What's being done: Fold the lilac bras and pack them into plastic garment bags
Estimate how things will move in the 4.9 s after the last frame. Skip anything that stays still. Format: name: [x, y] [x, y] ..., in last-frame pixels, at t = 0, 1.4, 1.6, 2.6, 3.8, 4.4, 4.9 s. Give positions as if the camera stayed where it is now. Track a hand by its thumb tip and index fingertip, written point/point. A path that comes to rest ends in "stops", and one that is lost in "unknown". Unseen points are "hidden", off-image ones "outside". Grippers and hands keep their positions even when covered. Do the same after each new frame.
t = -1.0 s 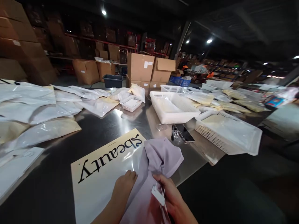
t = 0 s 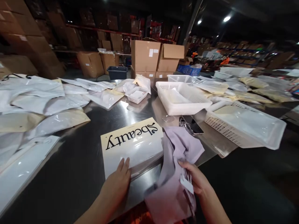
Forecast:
lilac bra with tag: [175, 169] hidden [137, 158] [136, 159] hidden hidden hidden
white and yellow Sbeauty garment bag: [133, 148] [144, 153] [131, 148] [128, 149] [119, 178] [147, 174] [161, 136]
left hand: [119, 176]/[131, 168] [142, 189]/[156, 171] [120, 173]/[131, 146] [103, 186]/[99, 198] unknown

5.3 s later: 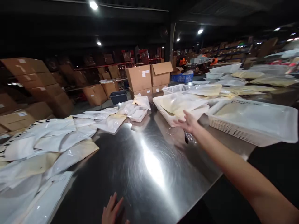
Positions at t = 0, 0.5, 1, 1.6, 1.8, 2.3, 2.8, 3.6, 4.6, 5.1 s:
white and yellow Sbeauty garment bag: [171, 128] [174, 106] stops
white and yellow garment bag with small sticker: [75, 156] [75, 156] [75, 156] [79, 154] [101, 155] [131, 165] [124, 168] [152, 171] [149, 160] [142, 171]
flat white garment bag with black lettering: [49, 199] outside outside outside stops

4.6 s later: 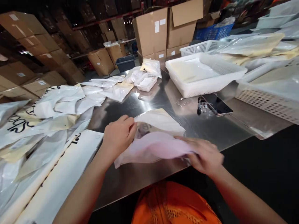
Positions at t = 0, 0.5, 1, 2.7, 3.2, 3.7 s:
white and yellow garment bag with small sticker: [154, 128] [147, 136] [145, 161] stops
lilac bra with tag: [156, 147] [153, 146] [150, 144] [126, 136] [144, 144] [151, 145]
left hand: [134, 123]/[131, 131] [142, 142]/[141, 150] [144, 172]/[141, 180] [116, 116]/[114, 118] unknown

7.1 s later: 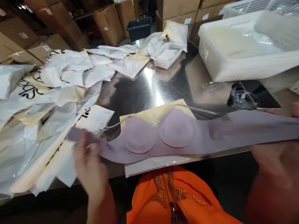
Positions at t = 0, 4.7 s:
white and yellow garment bag with small sticker: [160, 138] [174, 124]
lilac bra with tag: [158, 136] [180, 146]
left hand: [99, 142]/[90, 130] [170, 147]/[166, 151]
right hand: outside/[297, 109] [177, 132]/[173, 125]

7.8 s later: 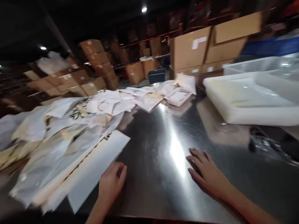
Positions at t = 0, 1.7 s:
right hand: [189, 170]/[186, 161] [172, 172]/[183, 164]

